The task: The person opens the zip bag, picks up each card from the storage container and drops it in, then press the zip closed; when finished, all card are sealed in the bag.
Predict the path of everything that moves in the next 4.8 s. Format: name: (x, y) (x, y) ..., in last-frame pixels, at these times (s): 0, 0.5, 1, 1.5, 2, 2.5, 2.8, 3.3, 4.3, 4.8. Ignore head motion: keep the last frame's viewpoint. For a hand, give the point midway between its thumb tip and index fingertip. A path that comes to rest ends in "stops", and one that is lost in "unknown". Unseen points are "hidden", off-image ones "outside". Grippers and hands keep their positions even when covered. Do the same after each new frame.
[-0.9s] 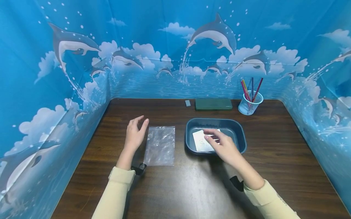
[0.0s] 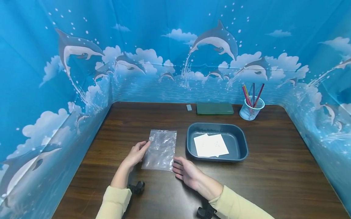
clear plastic zip bag: (160, 150) (161, 156) (164, 150) (171, 155) (174, 154) (170, 146) (172, 145) (177, 144) (181, 151) (179, 151)
left hand: (143, 143) (144, 149) (146, 145) (153, 144) (160, 145) (169, 148) (180, 155) (181, 157) (181, 159) (180, 160)
right hand: (170, 159) (172, 163) (167, 161) (193, 138) (195, 147) (190, 151) (185, 156) (184, 160) (185, 158) (189, 154)

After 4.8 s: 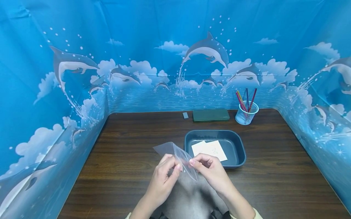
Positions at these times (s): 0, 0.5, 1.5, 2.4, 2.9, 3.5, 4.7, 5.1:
clear plastic zip bag: (175, 159) (171, 158) (170, 161) (175, 159) (174, 159) (161, 154) stops
left hand: (176, 169) (177, 169) (183, 166) (179, 159) (181, 160) (167, 154) stops
right hand: (186, 162) (186, 159) (183, 165) (180, 166) (179, 166) (199, 152) stops

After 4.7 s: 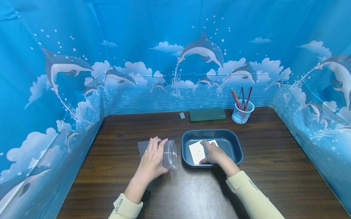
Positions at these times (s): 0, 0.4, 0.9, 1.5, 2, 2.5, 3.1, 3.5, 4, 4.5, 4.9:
white paper card: (200, 153) (200, 153) (201, 154) (202, 155) (192, 141) (182, 145) (170, 151) (168, 153) (163, 154) stops
left hand: (165, 155) (165, 154) (165, 154) (163, 153) (164, 149) (167, 148) (169, 149) (169, 150) (164, 151) stops
right hand: (196, 152) (196, 153) (200, 150) (205, 147) (203, 143) (193, 148) (178, 158) (176, 158) (198, 150) (202, 151) (202, 152)

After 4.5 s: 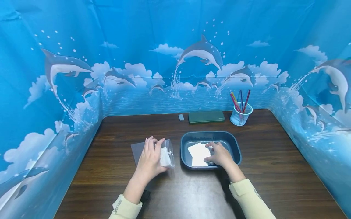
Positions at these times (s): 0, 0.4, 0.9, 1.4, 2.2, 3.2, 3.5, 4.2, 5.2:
white paper card: (200, 157) (200, 157) (200, 155) (198, 151) (183, 141) (168, 151) (167, 152) (161, 154) (160, 154)
white paper card: (212, 152) (212, 152) (212, 152) (212, 152) (212, 152) (212, 152) (212, 152) (212, 152) (204, 153)
right hand: (201, 153) (201, 154) (203, 149) (203, 145) (194, 144) (175, 156) (172, 157) (188, 152) (201, 156)

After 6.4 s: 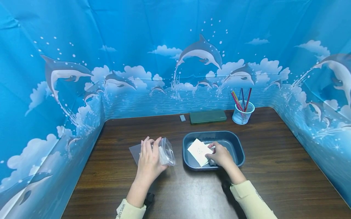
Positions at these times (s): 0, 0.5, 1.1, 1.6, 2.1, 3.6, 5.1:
clear plastic zip bag: (152, 153) (153, 153) (153, 152) (153, 152) (155, 152) (162, 155) (158, 154)
white paper card: (200, 151) (201, 150) (200, 146) (193, 145) (187, 147) (175, 159) (167, 158)
white paper card: hidden hidden hidden hidden hidden (213, 153) (206, 154)
left hand: (161, 152) (161, 152) (161, 152) (161, 152) (163, 152) (172, 154) (167, 154)
right hand: (203, 152) (205, 148) (204, 139) (199, 138) (194, 140) (178, 152) (206, 155)

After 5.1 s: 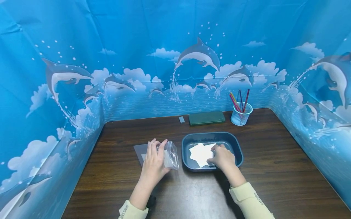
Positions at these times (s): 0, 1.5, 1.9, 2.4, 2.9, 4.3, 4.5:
white paper card: (205, 155) (202, 152) (200, 149) (200, 147) (194, 151) (184, 157) (183, 158)
right hand: (205, 156) (206, 145) (204, 142) (204, 141) (200, 143) (188, 150) (186, 151)

